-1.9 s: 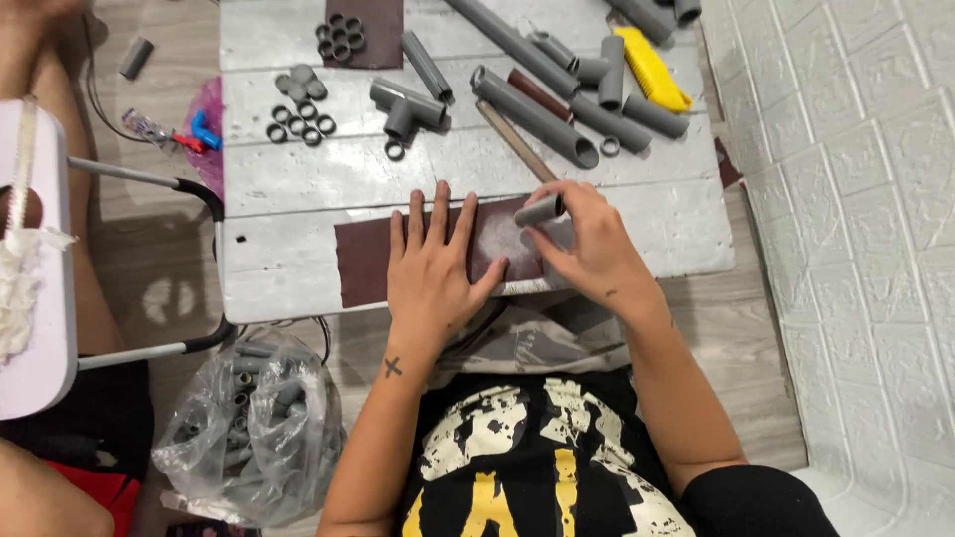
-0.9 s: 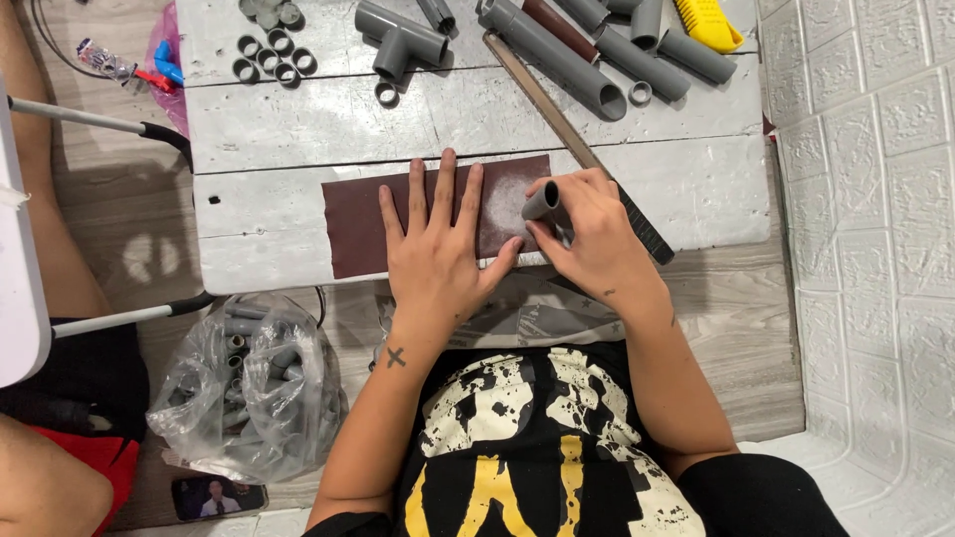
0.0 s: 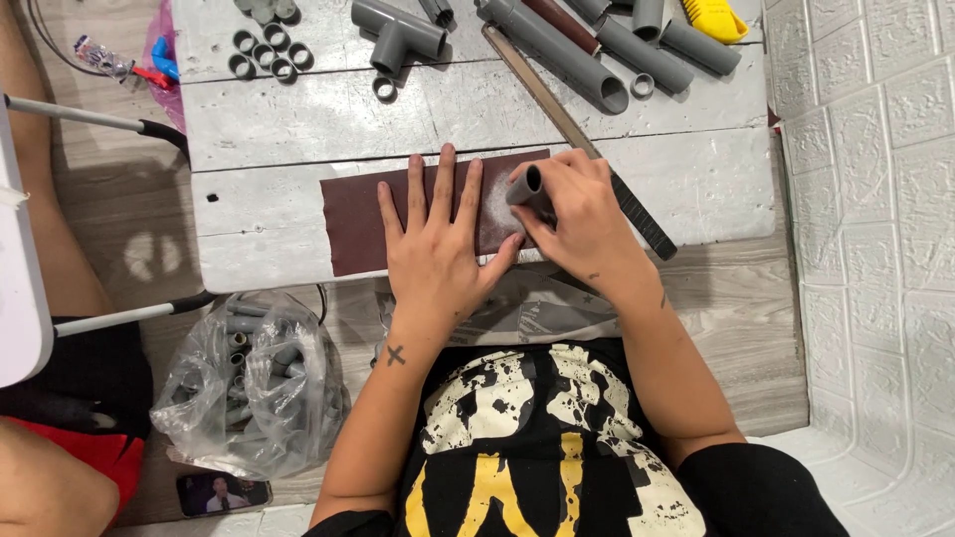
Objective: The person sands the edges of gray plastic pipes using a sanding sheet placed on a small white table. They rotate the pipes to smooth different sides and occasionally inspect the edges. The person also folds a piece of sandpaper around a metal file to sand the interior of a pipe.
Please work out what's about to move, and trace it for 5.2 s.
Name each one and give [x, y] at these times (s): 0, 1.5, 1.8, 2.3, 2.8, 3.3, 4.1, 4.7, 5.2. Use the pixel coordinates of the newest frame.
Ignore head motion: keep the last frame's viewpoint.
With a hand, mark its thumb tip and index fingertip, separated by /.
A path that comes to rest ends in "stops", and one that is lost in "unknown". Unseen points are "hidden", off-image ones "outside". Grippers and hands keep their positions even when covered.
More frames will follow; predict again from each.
short gray pipe with an angled end: [531, 188] [529, 203] [539, 186] [530, 185] [525, 189] [520, 193] [554, 198] [559, 189] [543, 208]
right hand: [516, 207]/[511, 178] [513, 216]/[510, 193] [524, 206]/[521, 176] [514, 203]/[514, 174] [510, 207]/[506, 181] [505, 216]/[501, 180] [538, 216]/[533, 186] [538, 211]/[539, 181] [531, 224]/[526, 195]

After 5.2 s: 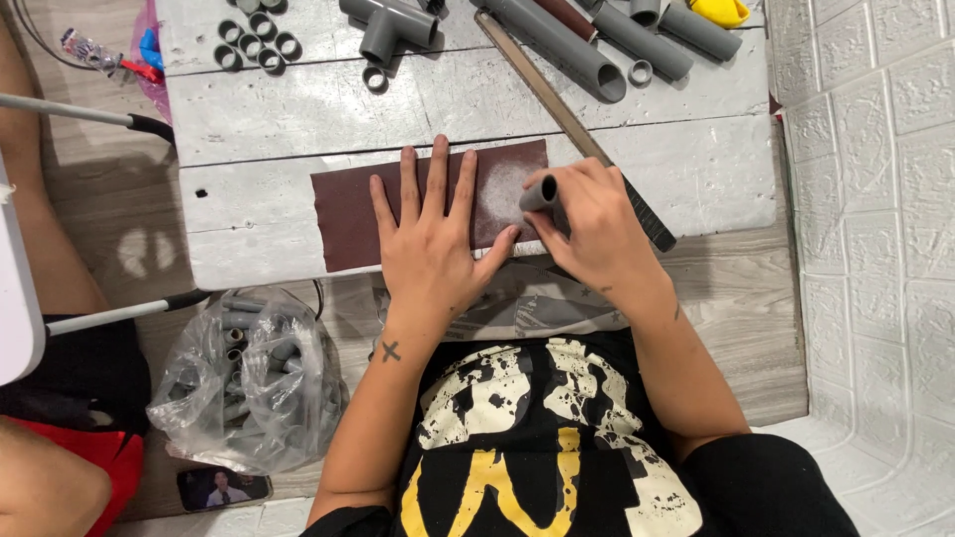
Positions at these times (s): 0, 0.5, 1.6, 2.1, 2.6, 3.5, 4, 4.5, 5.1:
short gray pipe with an angled end: [543, 195] [524, 167] [534, 190] [573, 31] [643, 168] hidden hidden outside outside
small folded brown sandpaper: [564, 15] [564, 15] [564, 15] [564, 15] [564, 15] [564, 15] [564, 15] outside outside
left hand: [516, 224]/[472, 150] [516, 227]/[467, 146] [520, 227]/[468, 146] [507, 200]/[467, 127] [577, 328]/[560, 118] unknown
right hand: [530, 212]/[525, 182] [515, 191]/[510, 163] [521, 208]/[515, 181] [472, 110]/[502, 34] [659, 256]/[583, 151] [570, 139]/[568, 145] [567, 142]/[553, 136] outside outside

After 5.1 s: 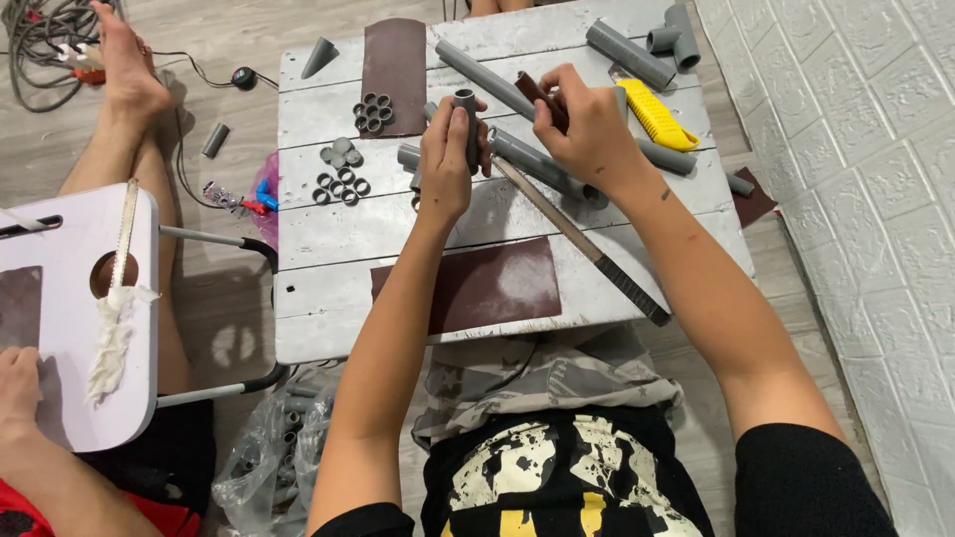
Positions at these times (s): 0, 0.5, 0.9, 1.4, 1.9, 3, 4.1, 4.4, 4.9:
short gray pipe with an angled end: [466, 128] [486, 129] [485, 127] [477, 127] [480, 128] [486, 128] [456, 123] [455, 124] [448, 115]
small folded brown sandpaper: [542, 100] [519, 101] [514, 101] [507, 100] [508, 100] [503, 94] [511, 117] [509, 128] [501, 119]
left hand: [459, 108]/[485, 110] [486, 114]/[509, 113] [490, 112]/[506, 104] [485, 114]/[498, 107] [493, 126]/[495, 115] [501, 128]/[500, 111] [499, 123]/[494, 109] [498, 122]/[494, 117] [493, 121]/[487, 113]
right hand: [539, 108]/[544, 94] [530, 118]/[508, 75] [527, 124]/[504, 76] [525, 128]/[501, 75] [523, 129]/[503, 75] [518, 127]/[508, 72] [512, 128]/[508, 121] [514, 125]/[506, 125] [512, 127]/[499, 115]

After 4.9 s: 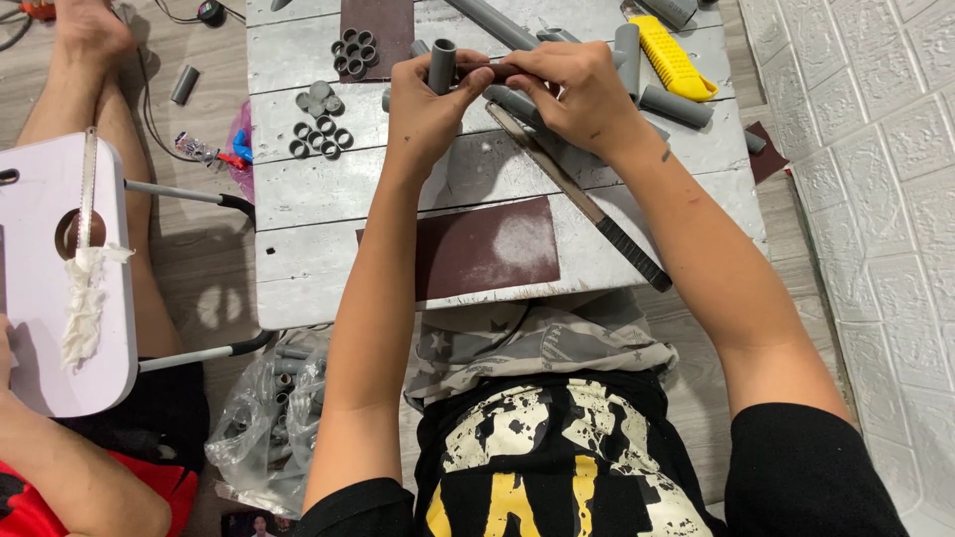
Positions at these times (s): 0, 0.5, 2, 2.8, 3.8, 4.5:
short gray pipe with an angled end: [442, 67] [441, 65] [470, 75] [478, 84] stops
small folded brown sandpaper: [500, 72] [496, 70] [524, 42] [502, 47] [493, 51] [492, 53]
left hand: [491, 75]/[485, 66] [491, 76]/[481, 37] [491, 72]/[479, 65] [502, 84]/[500, 61] [489, 87]/[486, 66] [492, 94]/[488, 67]
right hand: [512, 82]/[498, 68] [517, 76]/[517, 95] [530, 60]/[517, 52] [515, 72]/[496, 38] [511, 85]/[485, 43] [512, 86]/[491, 45]

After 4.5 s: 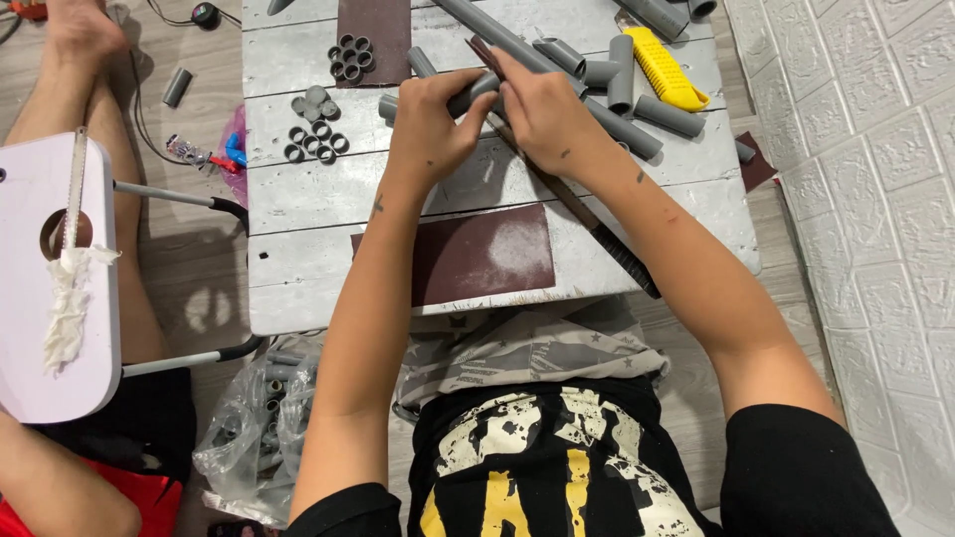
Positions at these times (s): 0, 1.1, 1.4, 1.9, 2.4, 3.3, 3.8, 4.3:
short gray pipe with an angled end: [470, 94] [468, 105] [440, 24] [453, 57] [450, 60] [479, 70] [469, 69] [471, 77]
small folded brown sandpaper: [489, 60] [520, 50] [520, 47] [518, 34] [513, 35] [517, 32] [508, 39] [502, 34]
left hand: [489, 99]/[484, 73] [494, 117]/[506, 115] [446, 9]/[476, 17] [459, 51]/[484, 55] [453, 51]/[453, 14] [494, 68]/[499, 55] [491, 63]/[493, 40] [498, 74]/[496, 53]
right hand: [509, 92]/[488, 51] [534, 73]/[521, 40] [535, 73]/[524, 35] [534, 61]/[522, 27] [532, 61]/[518, 28] [536, 67]/[520, 14] [527, 77]/[507, 25] [520, 74]/[503, 19]

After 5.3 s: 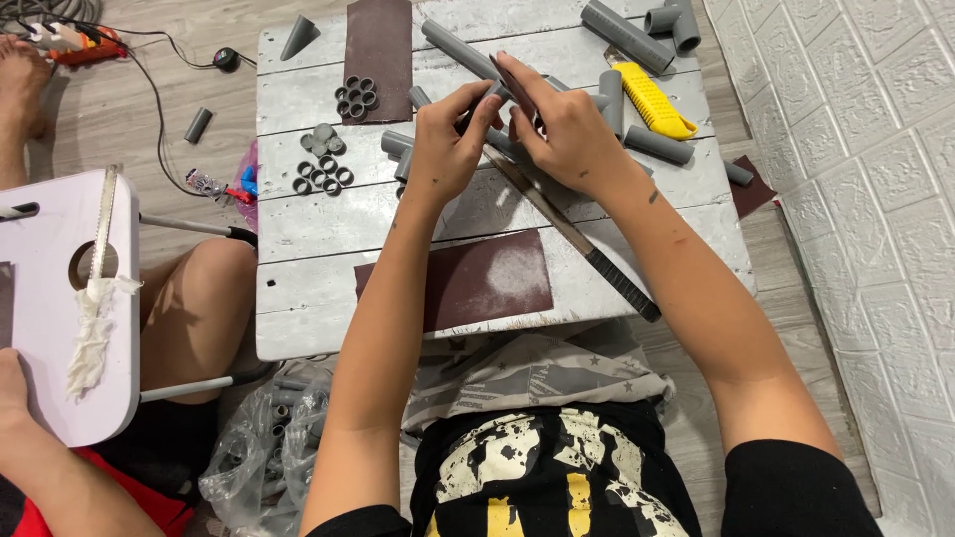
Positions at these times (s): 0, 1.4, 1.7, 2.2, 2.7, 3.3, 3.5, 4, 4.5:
short gray pipe with an angled end: [482, 109] [490, 114] [491, 112] [484, 110] [486, 113] [473, 106] [456, 101] [445, 96] [509, 106]
small folded brown sandpaper: [515, 85] [514, 91] [512, 91] [508, 92] [506, 93] [510, 90] [521, 91] [521, 92] [636, 223]
left hand: [499, 100]/[508, 91] [504, 106]/[506, 101] [502, 115]/[502, 101] [497, 110]/[490, 98] [500, 113]/[494, 104] [489, 103]/[479, 83] [482, 99]/[463, 74] [472, 98]/[475, 100] [516, 121]/[521, 99]
right hand: [520, 112]/[501, 51] [524, 115]/[506, 78] [529, 118]/[499, 75] [523, 117]/[495, 74] [523, 119]/[493, 75] [531, 120]/[498, 64] [539, 109]/[520, 61] [535, 110]/[525, 70] [658, 229]/[646, 201]

